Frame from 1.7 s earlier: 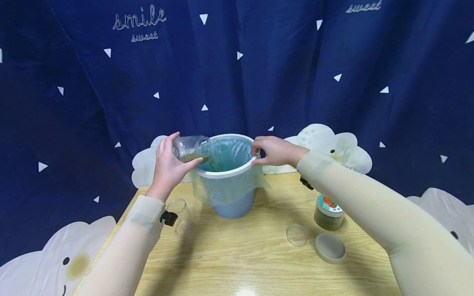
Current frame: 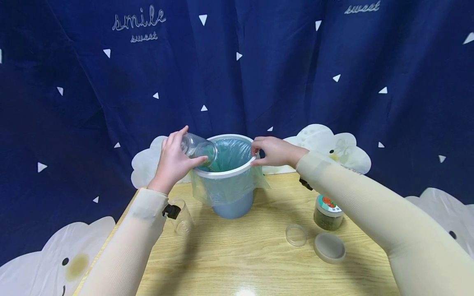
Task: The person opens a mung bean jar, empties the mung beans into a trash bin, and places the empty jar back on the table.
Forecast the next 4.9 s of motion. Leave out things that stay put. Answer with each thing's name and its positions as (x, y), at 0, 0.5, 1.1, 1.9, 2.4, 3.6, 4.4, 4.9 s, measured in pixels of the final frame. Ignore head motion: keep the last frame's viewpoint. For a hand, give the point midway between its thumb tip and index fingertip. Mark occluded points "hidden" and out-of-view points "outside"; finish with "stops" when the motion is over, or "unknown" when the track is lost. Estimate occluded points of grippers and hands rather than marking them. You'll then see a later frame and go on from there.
clear open jar: (199, 149) (202, 150) (205, 151) (206, 149) (201, 151) (194, 156) stops
left hand: (199, 143) (203, 141) (208, 142) (209, 146) (202, 149) (192, 156) (190, 163) (188, 163)

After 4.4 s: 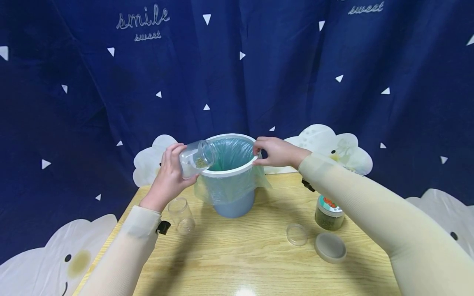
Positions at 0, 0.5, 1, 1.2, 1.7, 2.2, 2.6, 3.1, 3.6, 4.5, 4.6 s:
clear open jar: (198, 158) (195, 158) (194, 156) (195, 155) (197, 147) (203, 145) (208, 144) (211, 148) (214, 151) (209, 149) (210, 149)
left hand: (193, 161) (191, 161) (191, 158) (192, 155) (193, 144) (202, 137) (208, 135) (214, 139) (218, 142) (210, 143) (209, 143)

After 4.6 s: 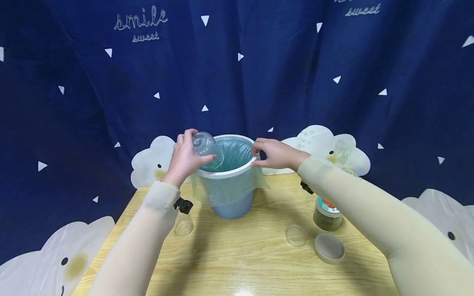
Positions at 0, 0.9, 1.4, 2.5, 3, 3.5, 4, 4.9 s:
clear open jar: (208, 150) (197, 142) (193, 148) (195, 163) (194, 183) (197, 202) (199, 217) (204, 238)
left hand: (208, 144) (192, 145) (188, 152) (198, 166) (198, 185) (202, 202) (204, 219) (208, 241)
right hand: (254, 162) (254, 162) (254, 162) (267, 172) (284, 193) (296, 204) (302, 216) (302, 234)

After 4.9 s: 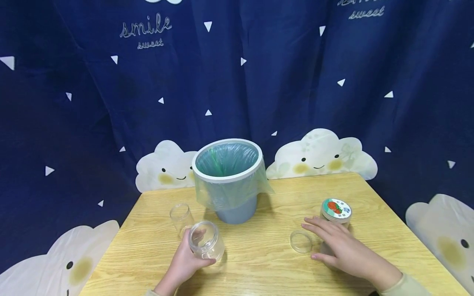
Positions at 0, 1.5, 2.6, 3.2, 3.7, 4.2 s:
left hand: (212, 246) (207, 250) (217, 220) (246, 209) (259, 209) (261, 209)
right hand: (307, 240) (311, 242) (315, 224) (313, 205) (318, 201) (320, 205)

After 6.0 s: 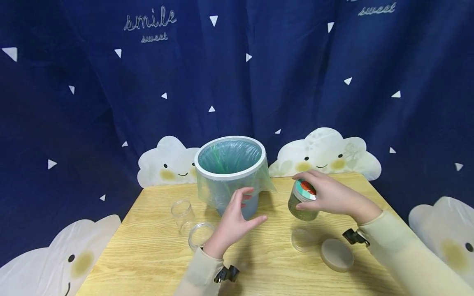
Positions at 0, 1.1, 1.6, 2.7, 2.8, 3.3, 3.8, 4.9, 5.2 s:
full jar of mung beans: (303, 205) (273, 208) (265, 207) (264, 206) (263, 207) (261, 217) (261, 227) (261, 233) (261, 235)
jar lid with strawberry picture: (307, 190) (275, 192) (270, 193) (272, 192) (272, 192) (273, 204) (274, 215) (274, 222) (273, 224)
left hand: (262, 202) (268, 202) (271, 203) (271, 203) (270, 205) (266, 215) (268, 226) (269, 232) (269, 233)
right hand: (296, 193) (264, 195) (260, 197) (262, 195) (263, 195) (266, 203) (266, 214) (266, 221) (266, 224)

